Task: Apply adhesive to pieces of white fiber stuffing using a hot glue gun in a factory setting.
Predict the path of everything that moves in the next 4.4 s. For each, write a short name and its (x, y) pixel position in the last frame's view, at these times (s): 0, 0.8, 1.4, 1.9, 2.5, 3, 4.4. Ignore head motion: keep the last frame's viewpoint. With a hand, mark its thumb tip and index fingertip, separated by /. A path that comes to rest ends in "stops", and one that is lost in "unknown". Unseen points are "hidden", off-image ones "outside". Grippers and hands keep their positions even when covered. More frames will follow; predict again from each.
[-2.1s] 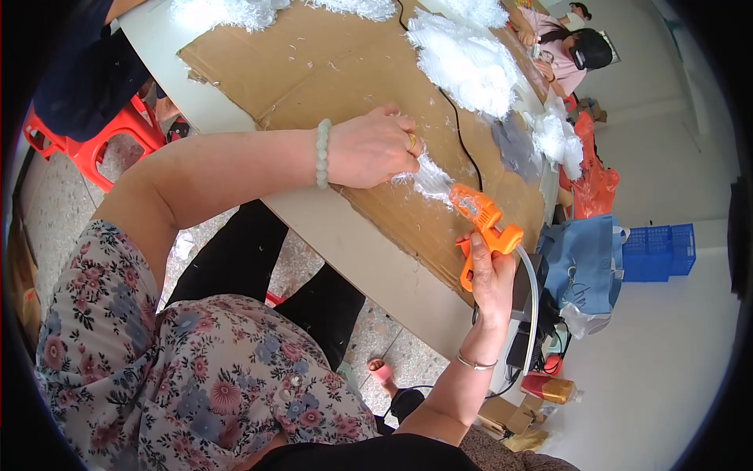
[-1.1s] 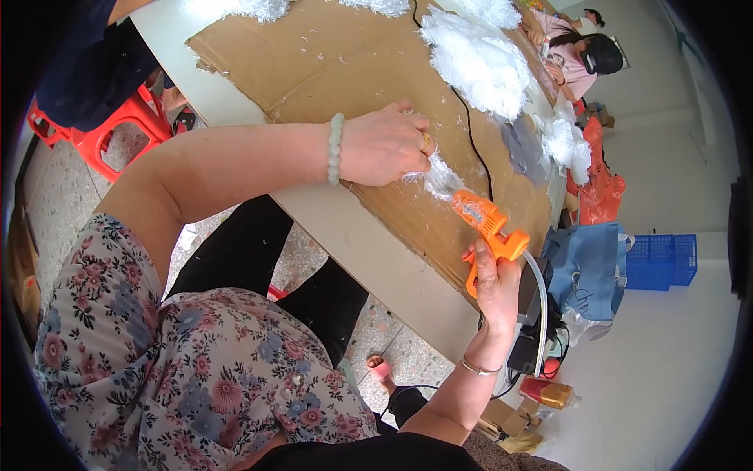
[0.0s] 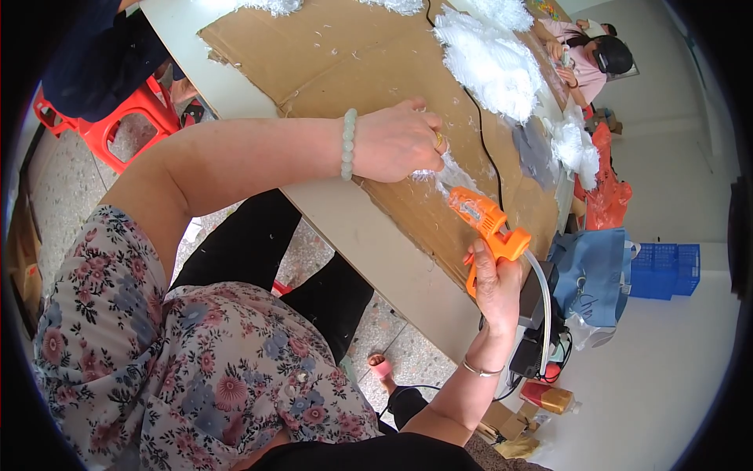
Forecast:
orange hot glue gun: (488, 223) (522, 248) (489, 227) (487, 226) (486, 201) (497, 229) (505, 245)
left hand: (409, 157)/(430, 166) (422, 159)/(441, 158) (425, 164)/(439, 159) (426, 160)/(437, 159) (421, 172)/(433, 167) (417, 192)/(444, 185) (409, 199)/(433, 180)
right hand: (477, 242)/(477, 241) (508, 265)/(498, 261) (481, 247)/(474, 247) (476, 247)/(472, 247) (477, 218)/(471, 217) (489, 245)/(482, 242) (494, 262)/(488, 262)

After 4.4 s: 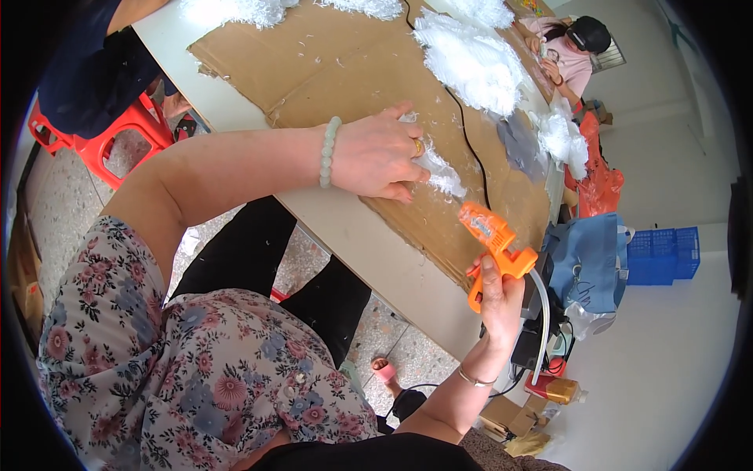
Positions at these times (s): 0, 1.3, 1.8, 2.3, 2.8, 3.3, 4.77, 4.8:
orange hot glue gun: (495, 237) (487, 214) (510, 215) (477, 210) (510, 199) (477, 197) stops
left hand: (398, 198)/(420, 178) (402, 205)/(429, 180) (400, 201)/(418, 168) (406, 204)/(424, 175) (401, 206)/(431, 174) (402, 205)/(435, 172) (404, 203)/(436, 164) (403, 202)/(433, 164)
right hand: (486, 254)/(480, 255) (481, 231)/(473, 229) (497, 232)/(484, 233) (468, 230)/(466, 225) (502, 217)/(486, 221) (468, 211)/(461, 212) (468, 219)/(461, 223) (468, 222)/(461, 226)

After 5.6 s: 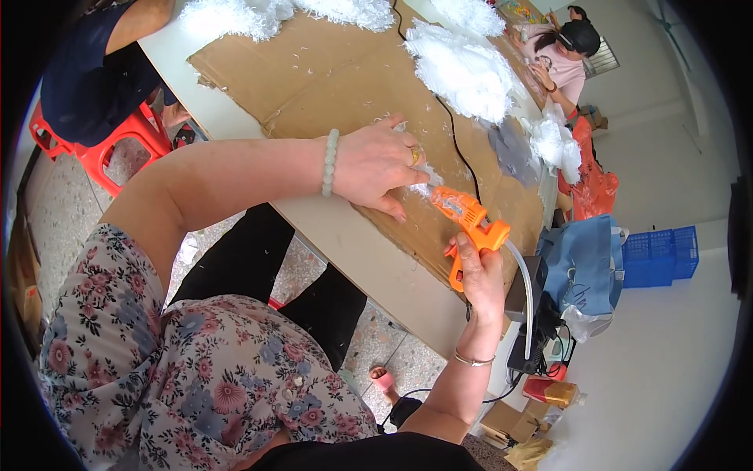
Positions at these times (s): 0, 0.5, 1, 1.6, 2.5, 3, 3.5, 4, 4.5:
orange hot glue gun: (468, 217) (482, 213) (478, 210) (502, 215) (468, 202) (496, 188) (498, 192) (512, 196) (512, 197)
white fiber piece: (425, 178) (425, 180) (423, 180) (425, 178) (418, 169) (418, 163) (415, 160) (398, 153) (382, 151)
left hand: (393, 213)/(422, 180) (394, 214)/(420, 180) (396, 212)/(418, 179) (400, 206)/(415, 172) (395, 196)/(413, 173) (395, 190)/(410, 167) (405, 159)/(412, 157) (420, 143)/(418, 128) (403, 156)/(403, 140)
right hand: (459, 237)/(454, 240) (477, 231)/(470, 235) (472, 226)/(467, 235) (495, 230)/(485, 237) (470, 211)/(458, 218) (485, 198)/(470, 205) (492, 201)/(476, 202) (505, 202)/(487, 203) (506, 203)/(486, 209)

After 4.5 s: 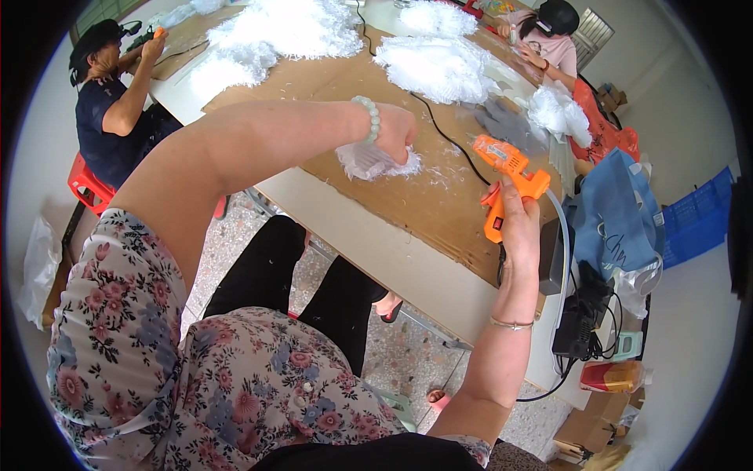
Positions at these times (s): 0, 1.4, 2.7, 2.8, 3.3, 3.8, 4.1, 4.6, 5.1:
orange hot glue gun: (513, 167) (499, 185) (500, 195) (500, 193) (498, 190) (507, 187) (510, 187) stops
white fiber piece: (378, 160) (353, 131) (254, 71) (254, 71) (254, 71) hidden hidden hidden hidden
left hand: (399, 161)/(397, 146) (329, 112)/(334, 101) (255, 58)/(272, 45) (260, 46)/(270, 30) (256, 90)/(269, 74) (252, 86)/(266, 76) (259, 74)/(273, 50) (406, 59)/(414, 52) (442, 54)/(445, 51)
right hand: (507, 175)/(491, 189) (496, 195)/(488, 202) (496, 207)/(491, 207) (494, 206)/(489, 206) (499, 200)/(491, 202) (510, 195)/(501, 195) (512, 195)/(501, 193) (518, 193)/(504, 191) (521, 195)/(502, 197)

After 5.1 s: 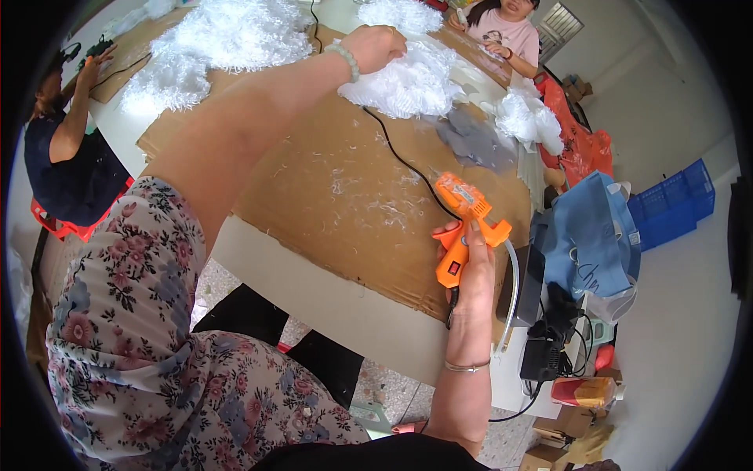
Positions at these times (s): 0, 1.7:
orange hot glue gun: (469, 210) (447, 174)
white fiber piece: (404, 73) (352, 207)
left hand: (396, 55)/(400, 52) (315, 195)/(323, 167)
right hand: (477, 220)/(456, 221) (457, 191)/(429, 196)

